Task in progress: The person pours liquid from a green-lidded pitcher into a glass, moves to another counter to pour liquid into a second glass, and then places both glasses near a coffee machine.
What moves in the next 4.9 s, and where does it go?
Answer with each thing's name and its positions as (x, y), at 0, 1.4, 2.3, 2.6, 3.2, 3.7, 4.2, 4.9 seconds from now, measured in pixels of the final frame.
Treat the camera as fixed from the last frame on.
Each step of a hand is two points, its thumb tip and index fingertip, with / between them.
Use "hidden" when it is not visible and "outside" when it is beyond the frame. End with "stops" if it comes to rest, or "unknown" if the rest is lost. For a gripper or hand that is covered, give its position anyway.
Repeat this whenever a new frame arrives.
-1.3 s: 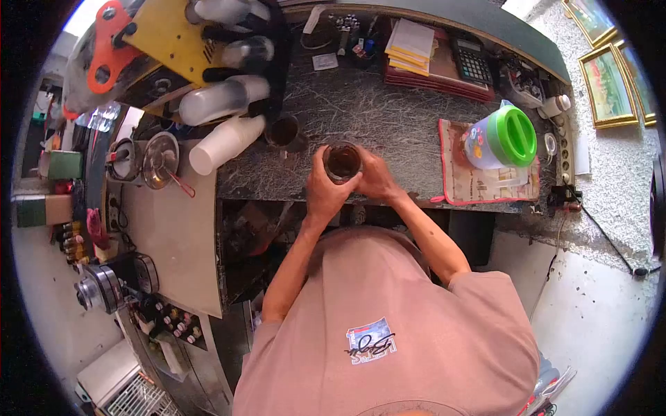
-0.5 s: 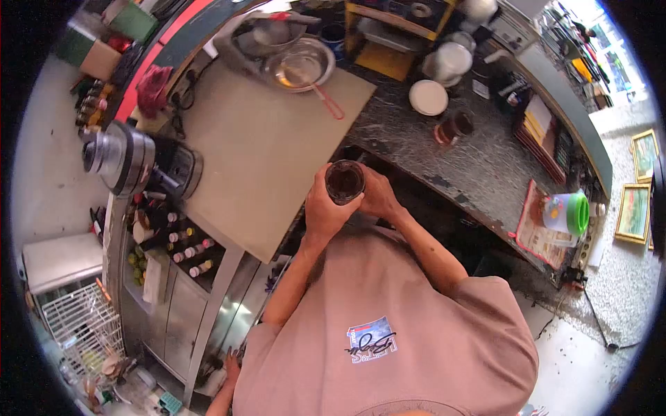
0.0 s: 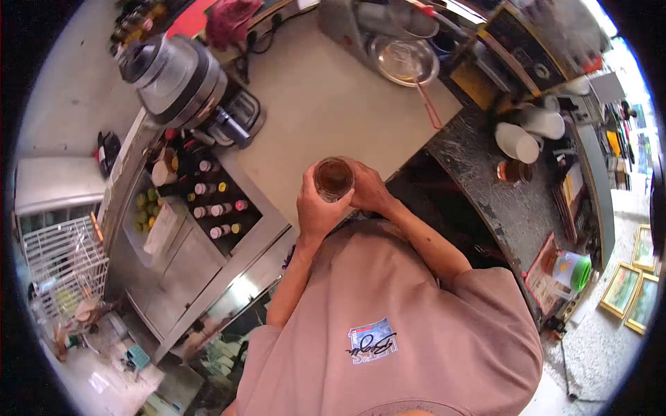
glass mug with handle: (334, 179) (284, 183) (276, 180) (268, 177) (251, 167) (249, 162) (250, 158) (251, 157)
left hand: (350, 190)/(319, 162) (300, 201)/(271, 195) (285, 195)/(301, 194) (279, 191)/(291, 192) (252, 185)/(265, 184) (244, 182)/(254, 185) (240, 176)/(250, 183) (237, 171)/(245, 181)
right hand: (337, 192)/(336, 158) (291, 193)/(280, 164) (290, 190)/(275, 164) (284, 187)/(269, 160) (265, 183)/(258, 152) (259, 179)/(259, 150) (257, 175)/(260, 144) (255, 175)/(266, 146)

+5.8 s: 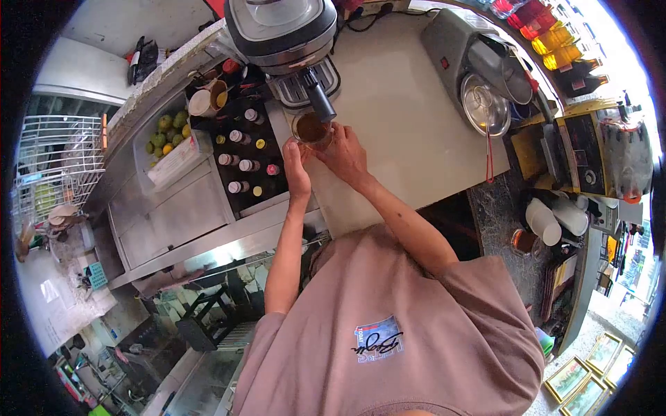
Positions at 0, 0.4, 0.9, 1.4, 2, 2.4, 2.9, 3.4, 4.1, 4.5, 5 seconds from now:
glass mug with handle: (526, 242) (526, 242) (526, 242) (526, 242) (525, 244) (507, 246) (455, 212) (386, 191) (369, 183) (370, 183) (358, 183)
left hand: (288, 144)/(298, 135) (288, 145)/(297, 135) (358, 186)/(356, 184) (486, 240)/(488, 233) (515, 267)/(527, 237) (499, 263)/(513, 229) (449, 239)/(454, 198) (387, 220)/(379, 181) (367, 210)/(356, 173) (366, 207)/(355, 172) (350, 205)/(344, 173)
right hand: (315, 152)/(332, 124) (329, 160)/(342, 136) (436, 202)/(438, 198) (507, 263)/(510, 263) (521, 247)/(533, 240) (502, 248)/(518, 241) (447, 223)/(471, 201) (382, 204)/(397, 174) (363, 195)/(375, 165) (370, 197)/(373, 162) (356, 196)/(362, 167)

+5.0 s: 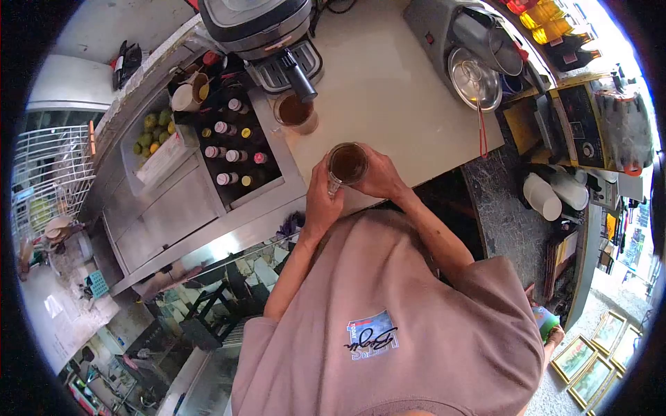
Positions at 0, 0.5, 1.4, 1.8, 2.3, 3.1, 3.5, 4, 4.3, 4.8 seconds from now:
glass mug with handle: (347, 164) (323, 165) stops
left hand: (340, 187)/(330, 155) (316, 186)/(307, 161) (310, 180)/(308, 163) (307, 179)/(306, 162) (288, 151)/(269, 134) (299, 133)/(285, 130) (287, 148)/(272, 142) (376, 208)/(366, 210) (474, 214)/(468, 210) (508, 281)/(506, 277)
right hand: (345, 177)/(349, 147) (320, 182)/(326, 150) (321, 182)/(321, 148) (324, 181)/(324, 147) (325, 181)/(324, 148) (330, 178)/(325, 144) (336, 177)/(334, 142) (411, 181)/(414, 168) (477, 230)/(478, 225) (512, 346)/(511, 347)

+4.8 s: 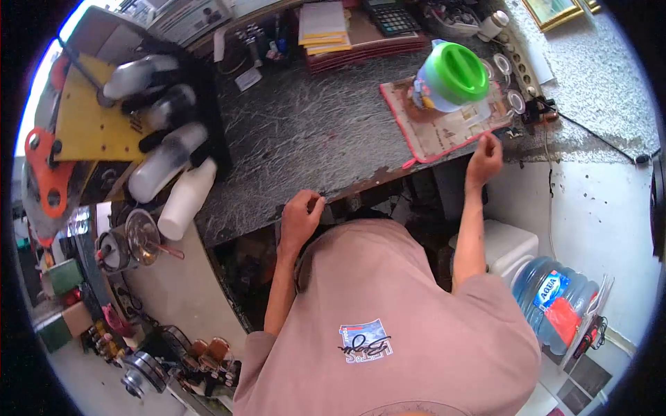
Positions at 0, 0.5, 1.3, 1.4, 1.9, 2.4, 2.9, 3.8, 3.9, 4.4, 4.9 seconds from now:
glass mug with handle: (486, 71) (484, 71) (453, 100) (374, 127) (289, 140) (292, 136) (286, 140) stops
green-lidded plastic pitcher: (447, 79) (447, 79) (447, 79) (447, 79) (447, 79) (445, 76) (372, 104) (334, 117) stops
left hand: (322, 198)/(317, 199) (335, 187)/(330, 177) (351, 164)/(330, 128) (351, 157)/(325, 113) (307, 141)/(274, 116) (309, 140)/(279, 116) (316, 144)/(265, 130) (301, 170)/(299, 164) stops
right hand: (482, 136)/(486, 134) (470, 73)/(494, 63) (470, 113)/(478, 89) (406, 121)/(397, 105) (449, 108)/(482, 105) (478, 86)/(473, 102) (409, 92)/(414, 110) (329, 114)/(357, 111) (327, 115)/(356, 110) (316, 113)/(352, 107) (320, 114)/(350, 104)

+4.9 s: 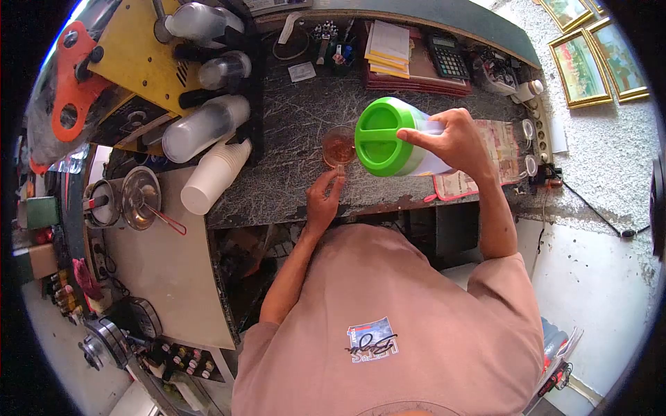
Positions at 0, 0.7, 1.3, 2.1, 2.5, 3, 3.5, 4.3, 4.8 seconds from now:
glass mug with handle: (339, 148) (339, 148) (338, 148) (337, 147) (338, 147) (341, 147) (342, 147) (337, 147) (288, 133)
green-lidded plastic pitcher: (400, 138) (400, 139) (396, 138) (394, 137) (394, 142) (458, 128) (483, 128) stops
left hand: (342, 178)/(341, 171) (342, 179)/(341, 172) (342, 178)/(340, 171) (343, 179)/(339, 172) (343, 179)/(341, 172) (342, 179)/(340, 173) (342, 177)/(341, 174) (344, 173)/(322, 144) (296, 158)/(279, 135)
right hand: (402, 137)/(421, 135) (397, 138)/(421, 138) (390, 135)/(420, 137) (392, 135)/(414, 134) (412, 140)/(423, 149) (496, 140)/(484, 151) (514, 150)/(504, 152) (338, 165)/(343, 134) (293, 152)/(296, 120)

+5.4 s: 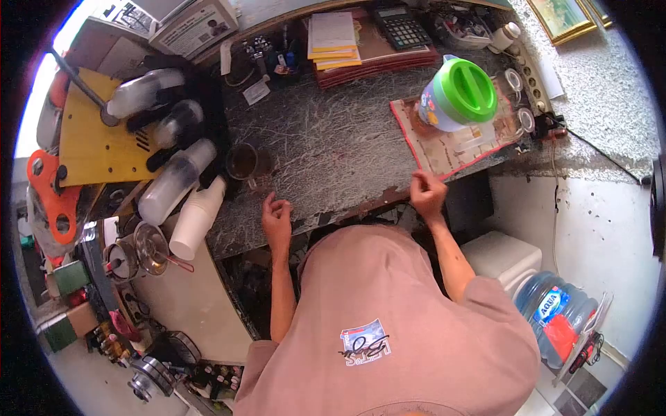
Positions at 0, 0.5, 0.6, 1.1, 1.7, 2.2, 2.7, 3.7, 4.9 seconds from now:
glass mug with handle: (523, 121) (524, 118) (524, 116) (476, 188) (330, 178) (313, 162) stops
green-lidded plastic pitcher: (457, 96) (457, 96) (457, 96) (457, 96) (457, 96) (456, 94) (424, 98) (365, 136) (360, 133)
left hand: (286, 202)/(277, 193) (353, 200)/(351, 192) (360, 205)/(359, 198) (363, 212)/(358, 203) (345, 188)/(312, 160) (330, 173)/(301, 146) (329, 180)/(322, 180) (327, 182)/(334, 190) (328, 182)/(335, 189)
right hand: (415, 178)/(414, 173) (511, 107)/(539, 114) (511, 105)/(534, 112) (503, 183)/(496, 181) (359, 166)/(360, 153) (485, 117)/(473, 131) (461, 101)/(468, 123) (351, 148)/(376, 129) (344, 147)/(371, 123)

